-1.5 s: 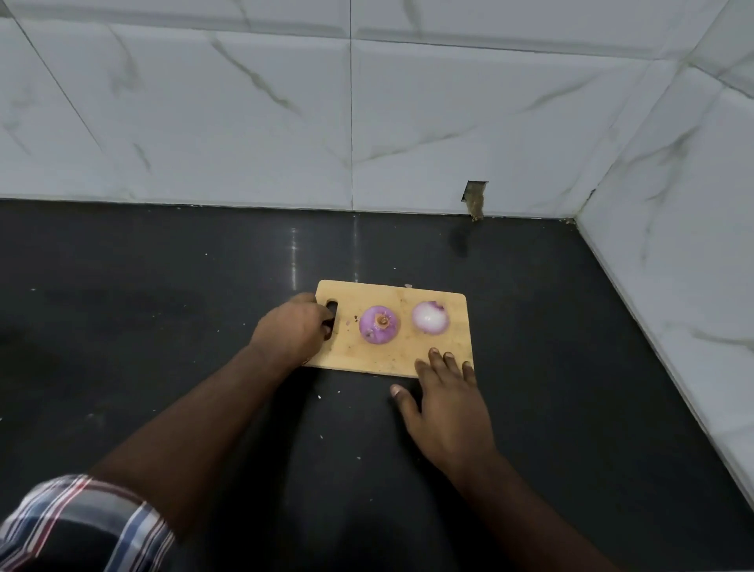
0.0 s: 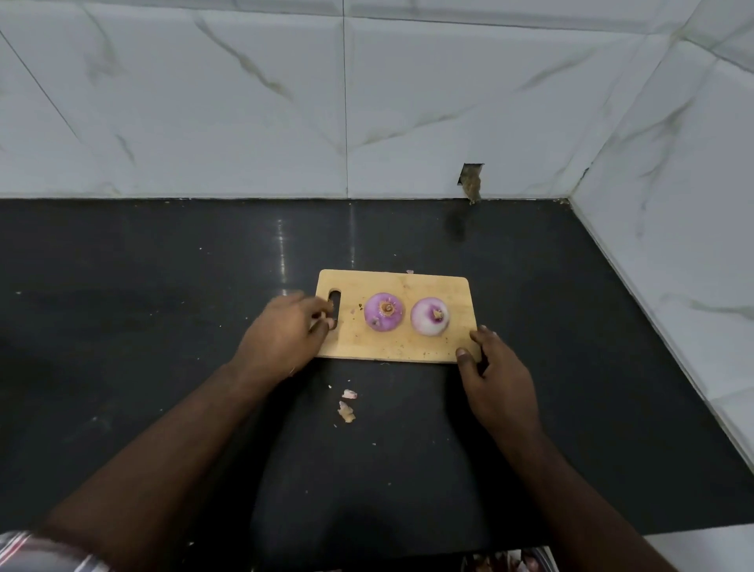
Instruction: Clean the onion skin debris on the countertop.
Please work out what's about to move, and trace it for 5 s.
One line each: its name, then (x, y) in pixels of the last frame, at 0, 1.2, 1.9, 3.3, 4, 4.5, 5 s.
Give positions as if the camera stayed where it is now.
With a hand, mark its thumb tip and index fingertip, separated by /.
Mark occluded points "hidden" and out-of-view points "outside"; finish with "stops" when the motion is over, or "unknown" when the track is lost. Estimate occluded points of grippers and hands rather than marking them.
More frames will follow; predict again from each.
onion skin scraps: (348, 406) (348, 406) (348, 406) (348, 406) (334, 570) outside outside
left hand: (325, 320)/(330, 306) (342, 414)/(342, 413) (313, 399)/(318, 386) (305, 547)/(327, 531) (333, 562)/outside (340, 562)/(382, 557) outside
right hand: (462, 353)/(473, 331) (390, 427)/(412, 382) (343, 314)/(332, 299) (390, 413)/(376, 389) outside (411, 499)/(404, 448) outside

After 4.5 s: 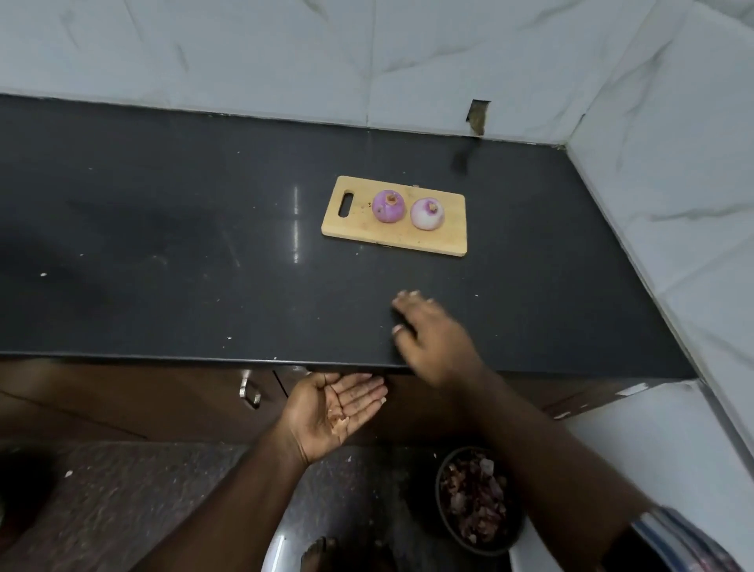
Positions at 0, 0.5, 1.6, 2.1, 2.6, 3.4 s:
onion skin scraps: (338, 418) (444, 442) hidden hidden hidden hidden
left hand: (340, 379)/(372, 379) (448, 409)/(482, 411) unknown
right hand: (399, 326)/(396, 296) (479, 424)/(478, 400) unknown

